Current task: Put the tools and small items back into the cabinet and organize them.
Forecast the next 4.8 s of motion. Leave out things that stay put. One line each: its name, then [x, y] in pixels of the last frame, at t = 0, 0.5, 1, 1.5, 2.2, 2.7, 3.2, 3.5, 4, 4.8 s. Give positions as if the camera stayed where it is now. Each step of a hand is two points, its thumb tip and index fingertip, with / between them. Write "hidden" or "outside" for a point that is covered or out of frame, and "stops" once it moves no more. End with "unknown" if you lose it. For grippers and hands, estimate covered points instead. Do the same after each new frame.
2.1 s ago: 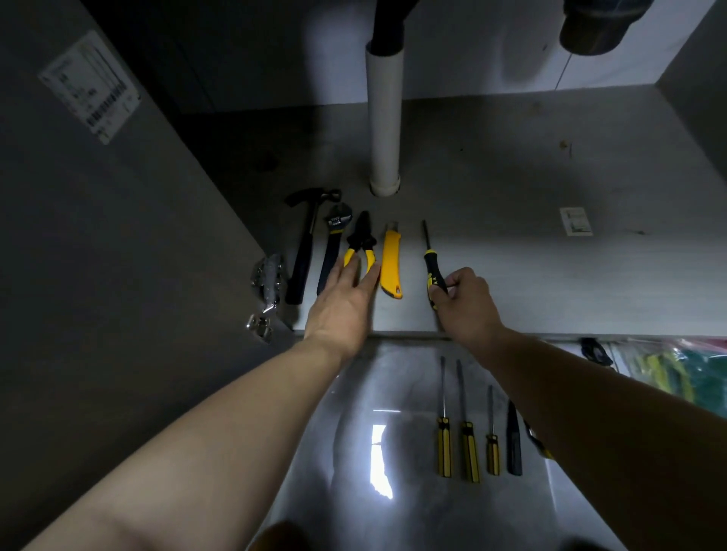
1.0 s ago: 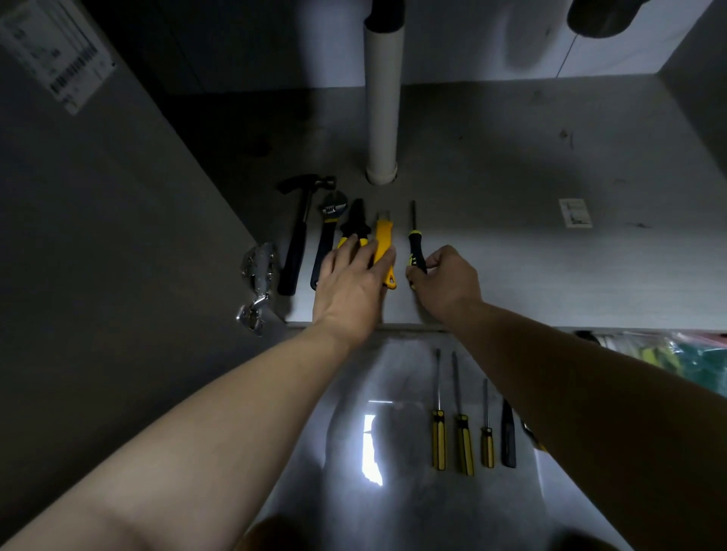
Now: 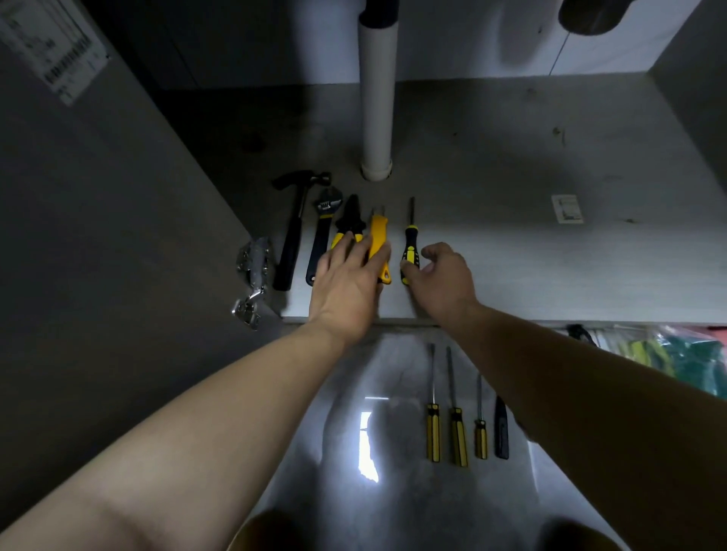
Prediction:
long yellow striped screwdriver: [433, 406] [433, 406] [432, 404] [412, 407] [456, 242] [456, 250] [455, 249] [445, 241] [431, 235] [431, 235]
long yellow striped screwdriver: [456, 409] [456, 409] [455, 410] [456, 405] [482, 241] [482, 247] [482, 247] [473, 245] [462, 239] [460, 231]
left hand: [378, 284]/[386, 241] [424, 392]/[421, 376] [435, 437]/[423, 419] [410, 459]/[415, 434] [466, 275]/[448, 286] [461, 286]/[445, 275] [444, 297]/[459, 259] [435, 281]/[446, 253] [421, 282]/[423, 237] [411, 270]/[401, 235]
right hand: [405, 257]/[425, 247] [469, 378]/[478, 395] [465, 458]/[466, 453] [475, 449]/[483, 444] [479, 270]/[488, 280] [485, 275]/[495, 276] [483, 286]/[489, 251] [476, 284]/[479, 250] [457, 275]/[459, 242] [445, 278]/[448, 245]

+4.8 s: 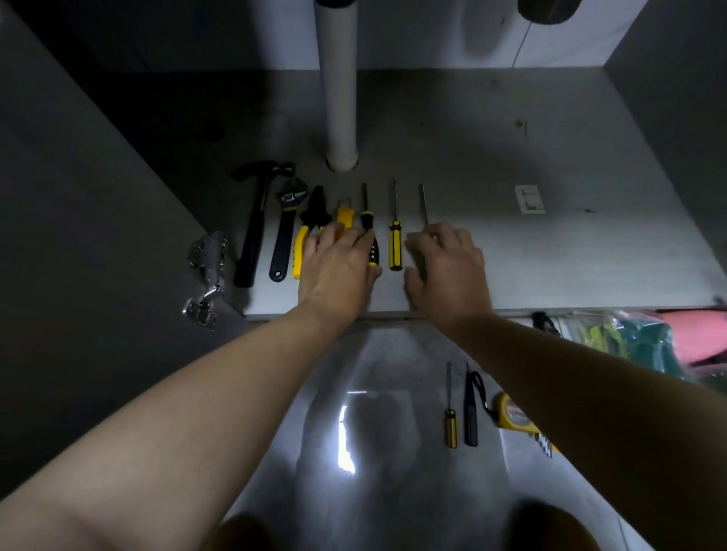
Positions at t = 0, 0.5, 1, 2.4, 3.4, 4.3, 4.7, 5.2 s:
small yellow striped screwdriver: [450, 409] [450, 409] [450, 409] [412, 403] [405, 251] [408, 253] [417, 244] [469, 237]
black tweezers: [469, 407] [469, 407] [469, 407] [450, 396] [449, 242] [442, 230] [446, 235] [446, 235]
left hand: [378, 262]/[368, 226] [377, 263]/[372, 224] [374, 267]/[370, 225] [402, 435]/[409, 424] [415, 292]/[416, 270] [418, 292]/[414, 271] [418, 281]/[413, 253] [400, 326]/[419, 287]
right hand: [412, 269]/[414, 235] [425, 267]/[426, 235] [424, 270]/[425, 236] [446, 410]/[461, 424] [452, 260]/[462, 259] [443, 248]/[448, 252] [412, 268]/[424, 268] [475, 260]/[478, 258]

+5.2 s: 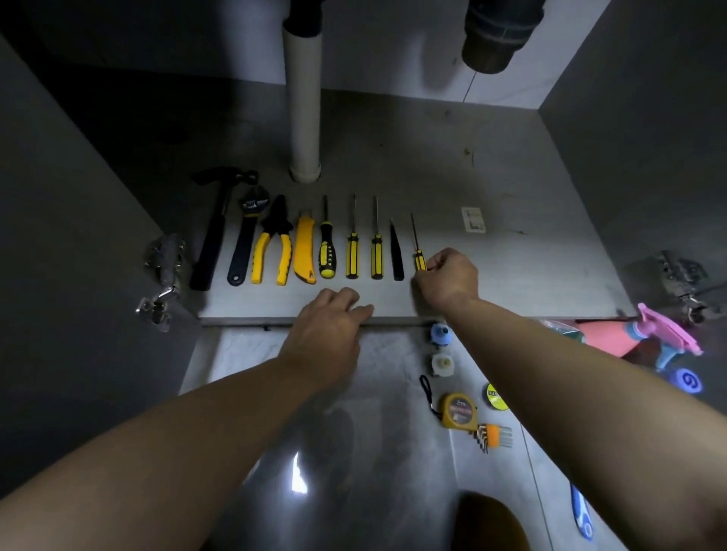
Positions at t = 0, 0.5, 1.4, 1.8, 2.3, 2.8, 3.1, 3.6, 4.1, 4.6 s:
small yellow striped screwdriver: [418, 250] [416, 249] [422, 252] [422, 252] [398, 250] stops
black tweezers: [396, 251] [396, 251] [437, 234] [452, 233] [449, 250] [448, 251] [420, 251] stops
yellow tape measure: [459, 411] [459, 411] [459, 411] [459, 411] [459, 411] [459, 411] [459, 411] [459, 411] [459, 411] [465, 425]
left hand: [353, 330]/[373, 294] [354, 329]/[373, 290] [355, 330]/[372, 292] [356, 331]/[372, 292] [355, 331]/[372, 290] [356, 332]/[372, 292] [356, 331]/[372, 291] [355, 334]/[371, 293] [422, 427]/[449, 404] [440, 439]/[472, 408]
right hand: [424, 272]/[427, 269] [424, 267]/[425, 267] [431, 253]/[441, 263] [421, 257]/[434, 253] [398, 271]/[400, 248] [440, 269]/[447, 255] [422, 270]/[425, 248] [414, 278]/[423, 243] [499, 426]/[493, 418] [501, 448]/[492, 407]

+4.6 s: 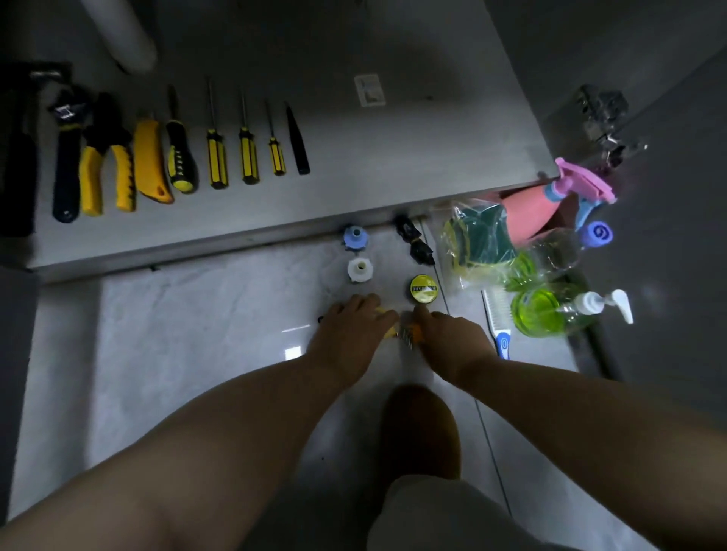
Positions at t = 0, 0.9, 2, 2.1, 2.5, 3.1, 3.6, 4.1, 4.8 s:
yellow tape measure: [389, 325] [202, 115] [185, 105] [197, 108] [210, 105] [259, 2] [261, 50] [247, 48] [251, 51]
hex key set in orange holder: [415, 333] [340, 116] [297, 70] stops
left hand: [363, 343]/[394, 307] [226, 148]/[207, 75] [190, 136]/[167, 71] [202, 144]/[180, 69] [217, 135]/[195, 68] [149, 105]/[140, 70] [123, 96]/[132, 83] [146, 121]/[158, 105] [238, 183]/[261, 182]
right hand: [427, 339]/[417, 302] [347, 117]/[341, 122] [294, 71]/[293, 81] [237, 84]/[230, 85] [189, 123]/[207, 94] [232, 0]/[266, 3] [265, 65]/[281, 37] [276, 109]/[255, 47] [364, 158]/[345, 167]

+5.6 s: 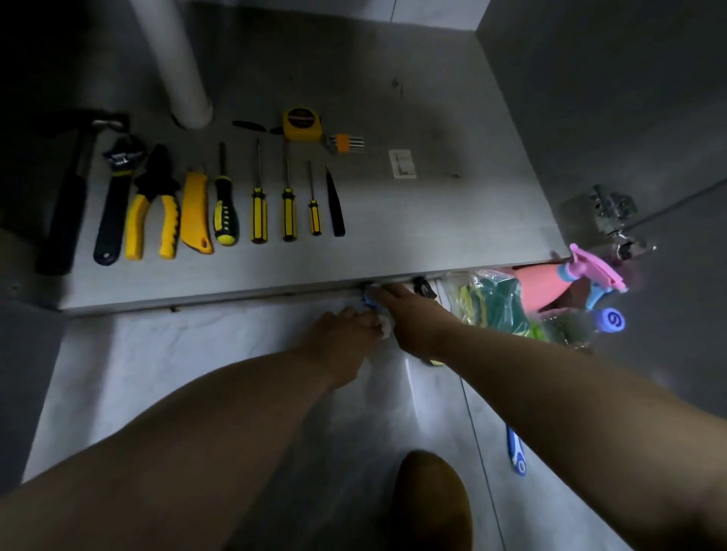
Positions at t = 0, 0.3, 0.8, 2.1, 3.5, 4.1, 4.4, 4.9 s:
small blue plastic cap: [374, 298] [382, 309] [413, 328] [354, 162] stops
small white plastic cap: [385, 326] [376, 327] [363, 351] [299, 198] [364, 205] stops
electrical tape roll with yellow label: [434, 362] [434, 362] [434, 362] [434, 362] [434, 362] [434, 362] [434, 352] [416, 335]
left hand: [357, 349]/[387, 320] [356, 352]/[393, 318] [355, 346]/[360, 342] [299, 203]/[294, 185] [315, 225]/[324, 209] [363, 248]/[373, 234] [392, 312]/[401, 308] [385, 330]/[391, 324]
right hand: [405, 327]/[369, 289] [393, 311]/[383, 301] [431, 332]/[422, 324] [353, 162]/[360, 163] [373, 192]/[371, 195] [417, 248]/[414, 254] [434, 365]/[425, 331] [406, 352]/[417, 328]

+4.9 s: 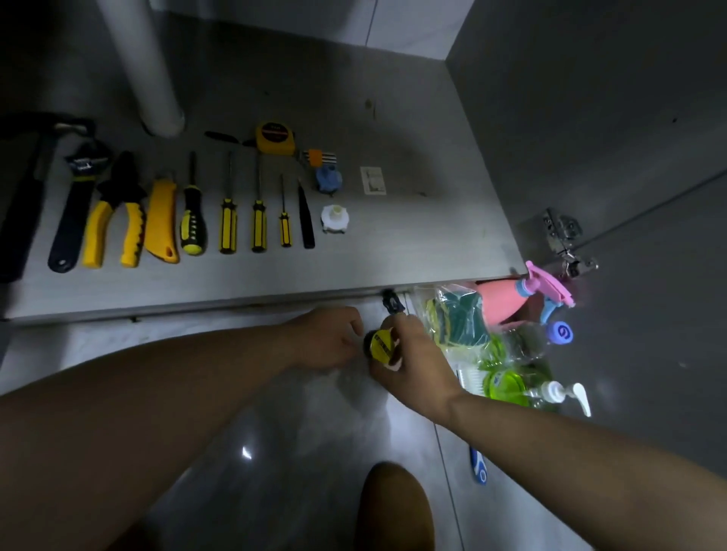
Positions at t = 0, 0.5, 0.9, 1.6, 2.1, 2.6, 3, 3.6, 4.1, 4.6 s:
electrical tape roll with yellow label: [382, 347] [379, 227] [373, 231] stops
bundled black cord: [393, 302] [393, 302] [393, 302] [370, 339] [393, 179] [369, 188] stops
blue and white scrub brush: [476, 457] [476, 457] [476, 457] [476, 457] [476, 457] [476, 457] [476, 457] [476, 457] [475, 437] [464, 268]
left hand: [352, 342]/[358, 335] [339, 288]/[347, 290] [317, 303]/[344, 267] [306, 301]/[342, 264] [308, 304]/[340, 264] [310, 308]/[340, 267] [321, 312]/[338, 286] [472, 419]/[475, 407] [391, 330]/[413, 313] [342, 307]/[368, 280]
right hand: [372, 363]/[383, 339] [373, 237]/[386, 209] [403, 282]/[404, 292] [379, 349]/[375, 350] [397, 195]/[396, 183] [376, 206]/[369, 185] [453, 269]/[433, 262] [501, 474]/[506, 465] [466, 461]/[479, 462] [462, 305]/[471, 303]

